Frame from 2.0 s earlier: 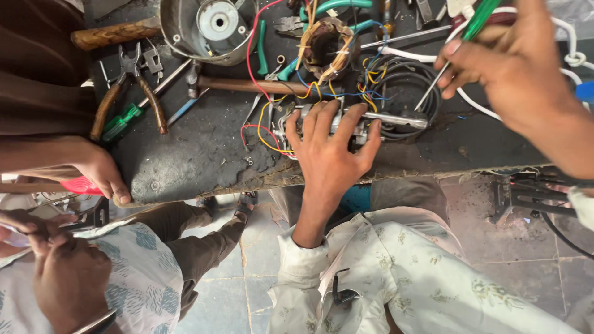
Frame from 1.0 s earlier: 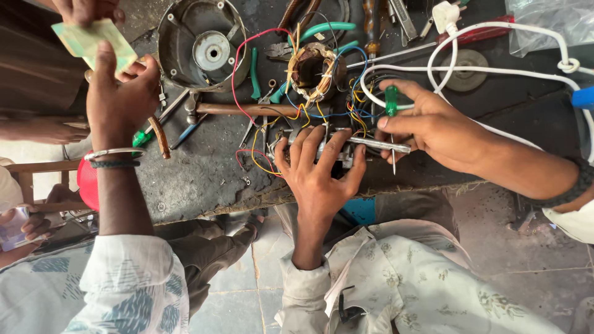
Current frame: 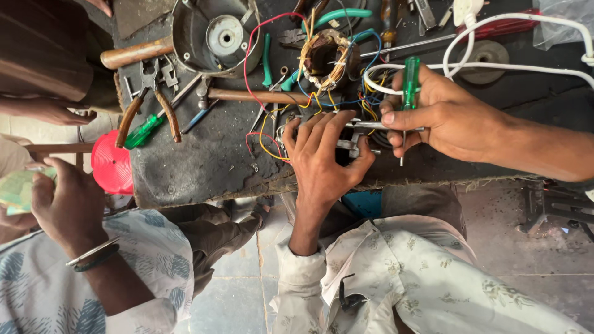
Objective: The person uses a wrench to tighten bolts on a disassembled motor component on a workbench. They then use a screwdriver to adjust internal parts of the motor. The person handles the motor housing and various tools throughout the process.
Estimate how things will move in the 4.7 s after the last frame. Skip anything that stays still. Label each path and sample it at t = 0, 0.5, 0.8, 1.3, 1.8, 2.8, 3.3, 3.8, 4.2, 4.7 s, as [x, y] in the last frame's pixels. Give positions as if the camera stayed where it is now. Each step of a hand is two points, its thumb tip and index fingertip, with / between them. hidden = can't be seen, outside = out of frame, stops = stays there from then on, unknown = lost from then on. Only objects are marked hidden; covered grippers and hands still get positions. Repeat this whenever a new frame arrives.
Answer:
electric motor with metal frame: [325, 139] [327, 136] [322, 134] [326, 132] [331, 139] [323, 137] [327, 137] [329, 135] [335, 133] [326, 132]
steel tubular socket wrench: [385, 126] [374, 124] [368, 116] [384, 118] [385, 115] [389, 103] [392, 100] [388, 101] [383, 96] [378, 109]
small green-handled screwdriver: [408, 104] [401, 111] [393, 140] [400, 139] [404, 132] [409, 120] [402, 90] [424, 98] [414, 102] [411, 120]
left hand: [362, 139]/[349, 112] [364, 137]/[356, 113] [362, 132]/[354, 108] [361, 129]/[353, 106] [373, 130]/[369, 100] [375, 111]/[367, 106] [380, 112]/[370, 102] [368, 114]/[377, 87] [380, 118]/[363, 77] [376, 118]/[368, 100]
right hand: [390, 117]/[391, 90] [382, 130]/[384, 104] [398, 137]/[378, 140] [383, 150]/[399, 143] [396, 138]/[404, 141] [400, 146]/[425, 102] [418, 71]/[388, 58] [414, 119]/[401, 83] [408, 89]/[392, 94] [410, 105]/[391, 109]

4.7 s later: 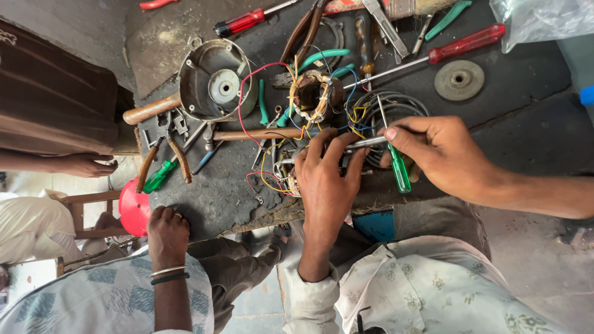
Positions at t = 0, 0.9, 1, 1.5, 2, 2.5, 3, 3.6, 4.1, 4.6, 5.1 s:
steel tubular socket wrench: [364, 143] [373, 144] [365, 150] [373, 138] [360, 137] [370, 130] [370, 129] [364, 141] [359, 149] [351, 156] [351, 161]
small green-handled screwdriver: [393, 151] [395, 154] [396, 133] [375, 116] [390, 154] [430, 159] [422, 112] stops
left hand: [363, 152]/[352, 137] [368, 157]/[356, 138] [364, 157]/[356, 137] [355, 151]/[349, 136] [354, 149]/[346, 137] [354, 147]/[345, 137] [356, 147]/[347, 134] [347, 173]/[329, 156] [340, 171]/[330, 162] [338, 173]/[327, 166] [344, 181]/[322, 177]
right hand: [391, 136]/[378, 140] [386, 156]/[374, 138] [401, 159]/[373, 147] [389, 156]/[364, 141] [395, 156]/[375, 152] [434, 162]/[424, 161] [389, 134]/[384, 115] [398, 125]/[386, 130] [391, 134]/[380, 138] [377, 139]/[373, 155] [368, 158]/[364, 146]

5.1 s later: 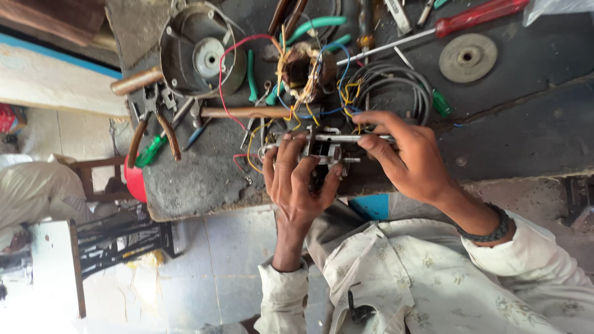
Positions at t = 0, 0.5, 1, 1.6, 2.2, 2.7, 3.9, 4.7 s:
electric motor with metal frame: [309, 159] [310, 160] [311, 165] [313, 163] [315, 167] stops
steel tubular socket wrench: [350, 138] [349, 138] [351, 146] [349, 142] [382, 99] [393, 103] stops
left hand: [336, 163]/[312, 158] [347, 181]/[322, 166] [347, 179]/[323, 174] [342, 180]/[324, 181] [345, 188]/[309, 196] [335, 192]/[306, 208] [336, 199]/[314, 184] [342, 191]/[315, 178]
right hand: [362, 139]/[358, 125] [361, 135]/[356, 128] [357, 141]/[357, 138] [353, 142]/[348, 134] [365, 149]/[379, 105] [328, 198]/[340, 148] [334, 204]/[342, 156] [333, 171]/[343, 147]

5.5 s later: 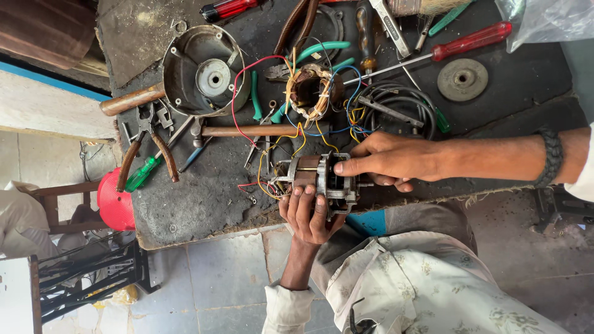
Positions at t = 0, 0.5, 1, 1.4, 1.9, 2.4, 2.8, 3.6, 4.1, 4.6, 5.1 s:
left hand: [344, 209]/[319, 197] [344, 206]/[317, 192] [340, 204]/[316, 186] [346, 204]/[315, 184] [339, 203]/[316, 179] [341, 201]/[319, 179] [341, 200]/[317, 179] [335, 202]/[317, 177] [339, 200]/[317, 178] [336, 198]/[315, 171] [342, 200]/[318, 169]
right hand: [340, 171]/[347, 187] [339, 164]/[350, 185] [338, 159]/[351, 182] [338, 157]/[352, 183] [335, 160]/[348, 179] [338, 163]/[341, 174] [337, 164]/[339, 172] [338, 165]/[344, 173] [337, 165]/[339, 170] [334, 156]/[334, 164] [339, 154]/[336, 159]

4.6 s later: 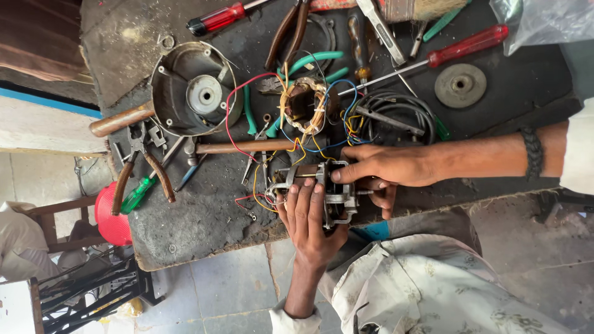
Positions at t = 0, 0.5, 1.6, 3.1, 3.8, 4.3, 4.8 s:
steel tubular socket wrench: [392, 122] [392, 122] [392, 122] [364, 171] [361, 163] [362, 162] [352, 167]
left hand: [338, 214]/[316, 188] [345, 216]/[318, 186] [347, 215]/[316, 185] [352, 191]/[320, 166] [350, 190]/[319, 166] [343, 198]/[322, 167] [340, 195]/[321, 169]
right hand: [334, 175]/[335, 180] [340, 172]/[336, 174] [341, 173]/[343, 173] [380, 184]/[377, 164] [374, 176]/[370, 163] [374, 173]/[369, 156] [364, 176]/[366, 164]

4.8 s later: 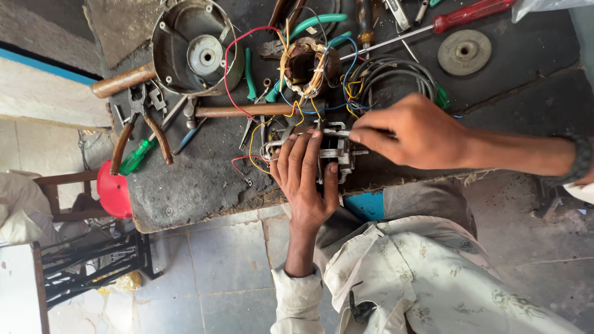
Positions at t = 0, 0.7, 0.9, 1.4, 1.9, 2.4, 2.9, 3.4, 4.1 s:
right hand: [357, 141]/[361, 132] [362, 135]/[366, 139] [357, 135]/[374, 149] [359, 134]/[378, 153] [358, 135]/[364, 143] [352, 137]/[366, 143] [358, 129]/[376, 151] [357, 131]/[369, 135] [360, 135]/[368, 136]

